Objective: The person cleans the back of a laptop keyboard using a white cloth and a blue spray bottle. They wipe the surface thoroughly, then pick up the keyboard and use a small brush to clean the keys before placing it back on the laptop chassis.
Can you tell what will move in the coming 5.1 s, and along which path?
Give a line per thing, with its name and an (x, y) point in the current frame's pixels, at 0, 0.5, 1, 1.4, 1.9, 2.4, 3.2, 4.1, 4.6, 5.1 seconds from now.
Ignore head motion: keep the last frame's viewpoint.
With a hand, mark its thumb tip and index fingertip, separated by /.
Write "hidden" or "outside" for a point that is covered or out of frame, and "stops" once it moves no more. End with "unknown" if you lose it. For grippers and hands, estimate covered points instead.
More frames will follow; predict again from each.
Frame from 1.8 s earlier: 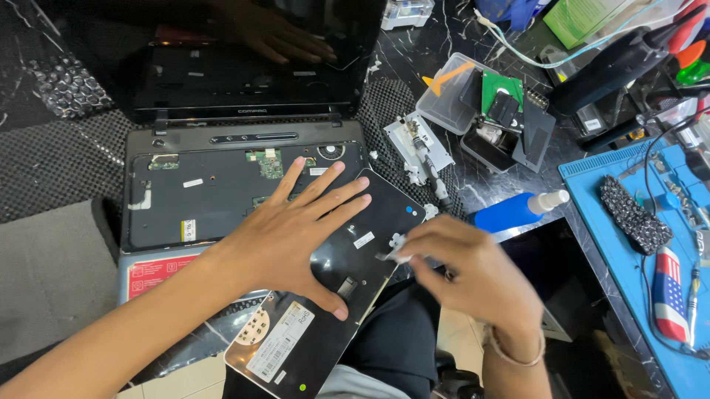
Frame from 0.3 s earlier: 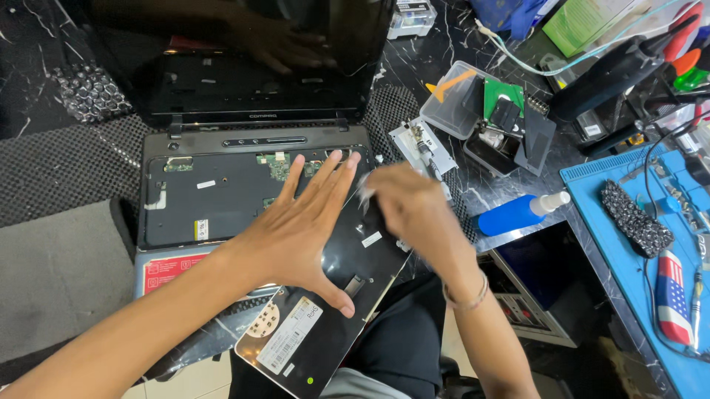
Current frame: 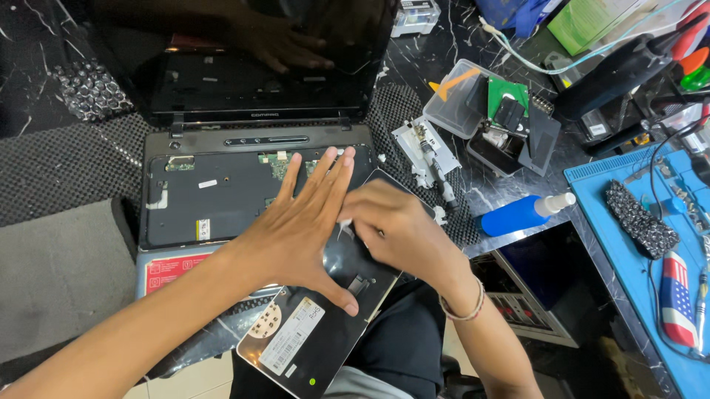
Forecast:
crumpled white tissue: (346, 225) (395, 223) (377, 270) (380, 253) (367, 300) (369, 295) (392, 278) (390, 272) (392, 259) (366, 270)
left hand: (357, 325)/(352, 167) (359, 319)/(377, 209) (353, 296)/(378, 210) (348, 281)/(374, 208) (349, 285)/(375, 208) (351, 282)/(374, 206) (350, 282)/(375, 205) (359, 288)/(373, 207) (347, 289)/(374, 207) (364, 306)/(373, 206)
right hand: (360, 217)/(341, 228) (406, 228)/(395, 231) (388, 272)/(378, 283) (387, 264)/(381, 264) (378, 316)/(373, 321) (377, 313)/(378, 317) (406, 292)/(394, 297) (403, 288)/(391, 289) (410, 269)/(397, 277) (386, 278)/(375, 285)

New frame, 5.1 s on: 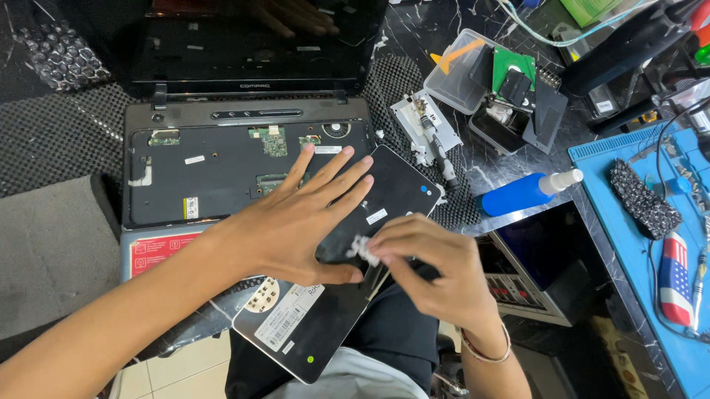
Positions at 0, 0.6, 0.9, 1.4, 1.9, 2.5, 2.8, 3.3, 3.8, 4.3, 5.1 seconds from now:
crumpled white tissue: (364, 249) (358, 240) (354, 263) (371, 260) (367, 247) (362, 232) (381, 223) (391, 215) (387, 205) stops
left hand: (361, 287)/(371, 184) (365, 305)/(370, 182) (344, 330)/(370, 183) (348, 325)/(369, 183) (345, 331)/(370, 183) (368, 297)/(367, 178) (370, 293)/(365, 171) (383, 226)/(394, 210) (389, 230)/(389, 212) (375, 208)/(385, 205) (379, 207)/(389, 198)
right hand: (384, 258)/(373, 265) (374, 250)/(364, 255) (366, 259)/(357, 270) (372, 266)/(367, 273) (358, 300)/(352, 324) (369, 246)/(359, 245) (384, 232)/(372, 221) (401, 218)/(397, 203) (393, 218)/(397, 198) stops

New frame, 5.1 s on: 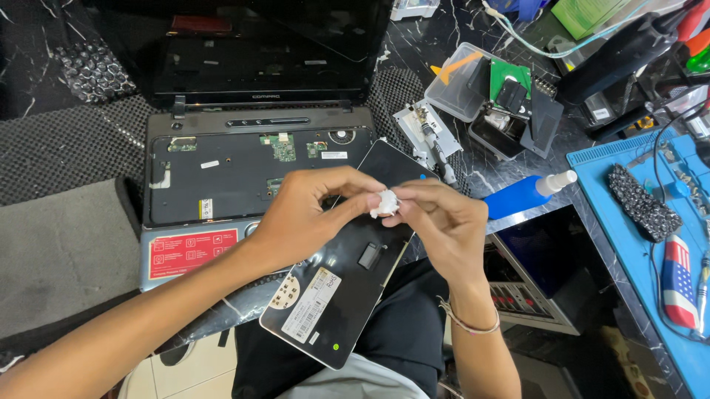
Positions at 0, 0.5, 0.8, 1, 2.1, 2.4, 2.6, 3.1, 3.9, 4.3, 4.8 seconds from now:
black laptop keyboard: (352, 254) (352, 254) (350, 254) (351, 253) (362, 240) stops
crumpled white tissue: (385, 204) (394, 212) (373, 223) (348, 254) (343, 204) (336, 213) (304, 250) (326, 237) (355, 258) (331, 303) (376, 260)
left hand: (382, 204)/(391, 196) (368, 258)/(374, 219) (322, 320)/(371, 217) (321, 322)/(366, 204) (289, 348)/(344, 216) (291, 349)/(342, 201) (289, 349)/(339, 198) (292, 347)/(337, 204) (288, 346)/(339, 199) (289, 349)/(333, 196) (369, 308)/(379, 257)
right hand: (397, 212)/(394, 199) (408, 209)/(400, 203) (375, 227)/(373, 226) (355, 250)/(354, 266) (344, 223)/(350, 228) (346, 221)/(338, 215) (325, 266)/(315, 275) (355, 249)/(335, 254) (382, 265)/(363, 275) (344, 306)/(334, 318) (388, 262)/(387, 245)

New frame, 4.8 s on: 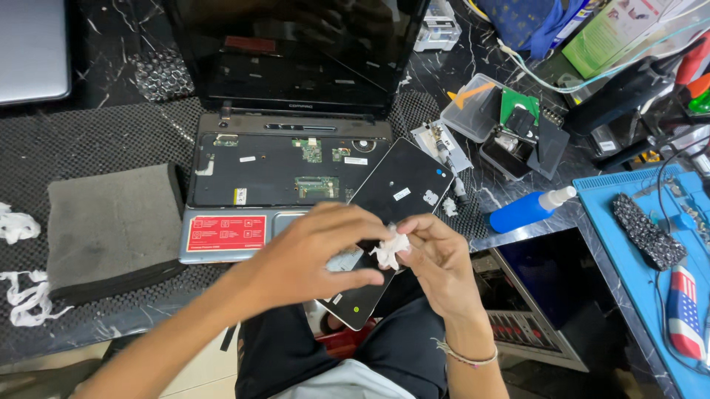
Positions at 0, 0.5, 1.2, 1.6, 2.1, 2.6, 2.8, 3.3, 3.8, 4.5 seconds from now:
crumpled white tissue: (390, 250) (363, 244) (353, 233) (396, 242) (332, 245) (185, 271) (168, 267) (132, 232) (141, 232) (141, 232)
left hand: (383, 289)/(395, 244) (348, 246)/(359, 237) (338, 255)/(338, 241) (386, 248)/(394, 248) (317, 255)/(325, 237) (159, 304)/(154, 289) (147, 304)/(140, 285) (115, 258)/(69, 233) (179, 265)/(193, 285) (417, 328)/(428, 243)
right hand: (401, 254)/(401, 239) (370, 258)/(374, 254) (361, 255)/(364, 232) (400, 258)/(401, 252) (354, 271)/(341, 268) (200, 305)/(204, 293) (182, 295)/(182, 290) (158, 259)/(170, 235) (194, 276)/(208, 254) (445, 237)/(435, 232)

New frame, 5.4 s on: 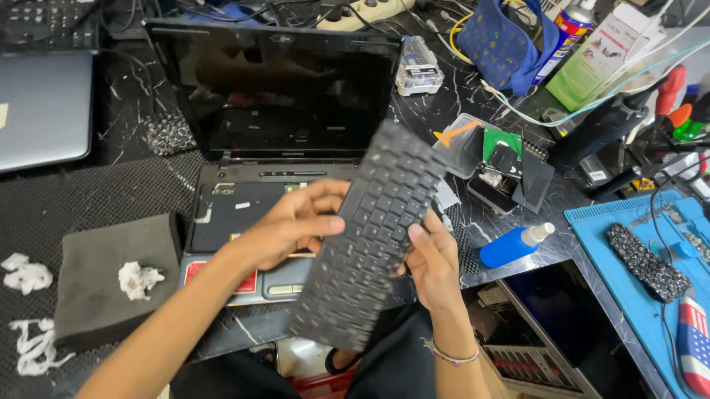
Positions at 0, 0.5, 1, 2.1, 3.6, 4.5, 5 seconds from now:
black laptop keyboard: (366, 235) (362, 207) (337, 206) (304, 206) (272, 237) (149, 300) (265, 248)
left hand: (345, 232)/(360, 200) (340, 238)/(342, 210) (341, 256)/(344, 241) (344, 240)/(344, 214) (305, 267)/(314, 240) (174, 331)/(179, 310) (285, 279)/(307, 249)
right hand: (416, 233)/(407, 204) (441, 239)/(413, 211) (409, 227)/(427, 202) (440, 246)/(435, 238) (396, 236)/(391, 242) (280, 264)/(282, 268) (384, 252)/(385, 242)

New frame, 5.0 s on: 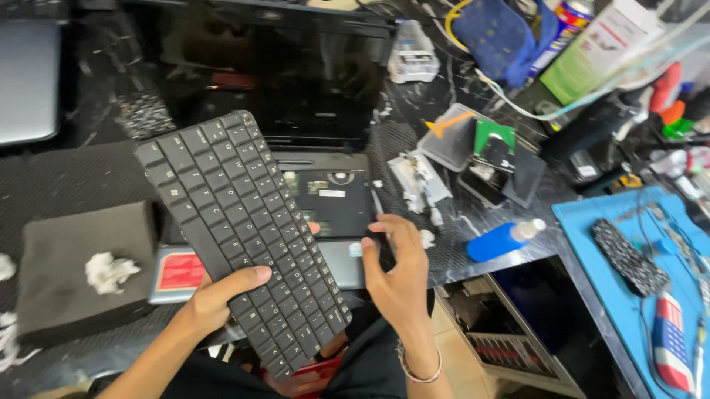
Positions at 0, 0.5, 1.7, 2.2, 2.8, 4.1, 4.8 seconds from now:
black laptop keyboard: (246, 242) (323, 225) (303, 219) (290, 221) (256, 241) outside outside
folded gray cloth: (89, 273) (89, 273) (89, 273) (89, 273) (89, 273) (105, 220) (66, 240)
left hand: (266, 276)/(290, 243) (342, 259)/(365, 237) (321, 250)/(343, 228) (310, 257)/(336, 230) (278, 273)/(311, 238) outside (12, 361)/(67, 296)
right hand: (370, 247)/(372, 237) (442, 248)/(447, 231) (413, 225)/(458, 206) (422, 213)/(421, 217) (383, 230)/(388, 221) (122, 234)/(134, 231) (117, 290)/(106, 228)

